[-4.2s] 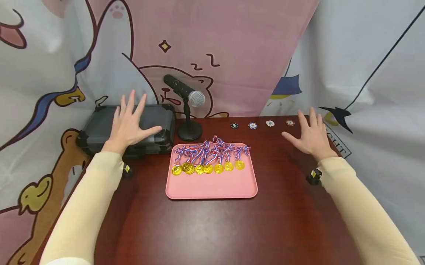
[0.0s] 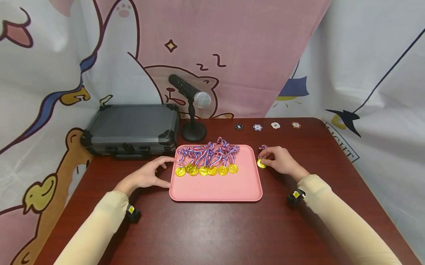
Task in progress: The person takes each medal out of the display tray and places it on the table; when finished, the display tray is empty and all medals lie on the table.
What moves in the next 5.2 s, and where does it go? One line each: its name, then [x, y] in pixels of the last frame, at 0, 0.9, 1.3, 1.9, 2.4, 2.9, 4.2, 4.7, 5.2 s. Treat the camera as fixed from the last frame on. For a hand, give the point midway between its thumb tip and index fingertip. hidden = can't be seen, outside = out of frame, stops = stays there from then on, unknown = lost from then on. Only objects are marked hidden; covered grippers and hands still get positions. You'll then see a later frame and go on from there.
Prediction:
gold medal with striped ribbon: [233, 169] [233, 169] [233, 169] [236, 168] [242, 159] [265, 136] [275, 163] stops
right hand: [265, 160] [250, 155] [238, 167] [236, 169] [246, 158] [271, 132] [279, 158] [277, 163] [275, 162]

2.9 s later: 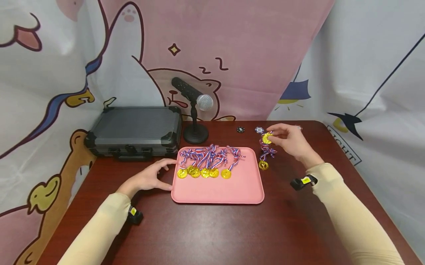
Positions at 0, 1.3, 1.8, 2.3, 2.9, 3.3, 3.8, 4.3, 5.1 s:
gold medal with striped ribbon: [267, 138] [276, 165] stops
gold medal with striped ribbon: [226, 174] [226, 174] [226, 174] [226, 174] [226, 174] [226, 174] [226, 174] [228, 175] [240, 165]
right hand: [272, 135] [281, 161] [278, 165] [277, 164] [277, 161] [262, 155] [233, 172] [231, 176] [245, 164]

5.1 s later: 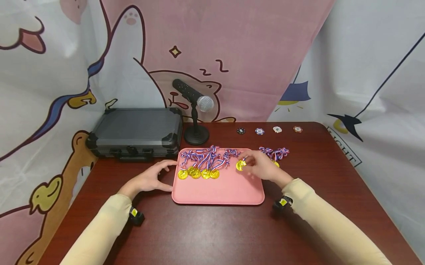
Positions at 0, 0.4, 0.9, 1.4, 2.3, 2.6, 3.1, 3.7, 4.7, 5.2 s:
gold medal with striped ribbon: [240, 166] [256, 149] [292, 132] [300, 144] [289, 166] stops
right hand: [245, 165] [261, 148] [295, 132] [303, 143] [292, 168] [291, 167] [291, 166] [292, 165] [232, 169] [219, 172]

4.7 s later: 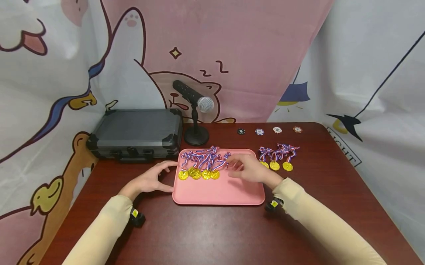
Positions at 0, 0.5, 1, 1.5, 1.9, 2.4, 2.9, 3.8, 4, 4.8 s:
gold medal with striped ribbon: [215, 174] [215, 174] [217, 174] [219, 174] [229, 165] [268, 145] [304, 131] [297, 162] [297, 164] [298, 165]
right hand: [233, 169] [219, 173] [220, 175] [221, 173] [233, 165] [272, 146] [310, 130] [303, 159] [303, 162] [303, 167]

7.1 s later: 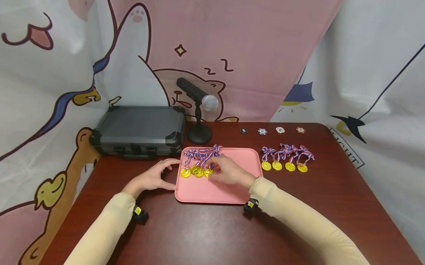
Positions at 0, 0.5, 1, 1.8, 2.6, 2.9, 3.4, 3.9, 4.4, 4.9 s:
gold medal with striped ribbon: [209, 173] [211, 174] [217, 173] [230, 164] [263, 152] [271, 160] [271, 176] [270, 180] [272, 181] [274, 186]
right hand: [212, 173] [213, 176] [218, 174] [234, 162] [268, 151] [276, 160] [275, 175] [274, 182] [275, 184] [277, 190]

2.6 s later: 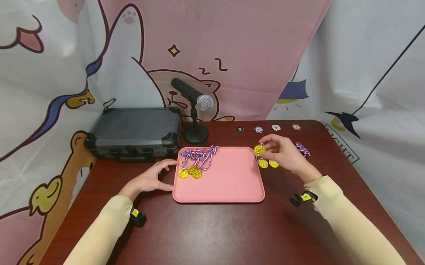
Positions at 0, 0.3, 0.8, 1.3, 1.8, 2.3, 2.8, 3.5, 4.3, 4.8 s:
gold medal with striped ribbon: [260, 150] [268, 158] [268, 174] [267, 178] [269, 178] [271, 184] [273, 191] [270, 191] [270, 192] hidden
right hand: [264, 149] [272, 158] [272, 173] [271, 179] [272, 182] [274, 187] [275, 193] [273, 191] [240, 173] [205, 174]

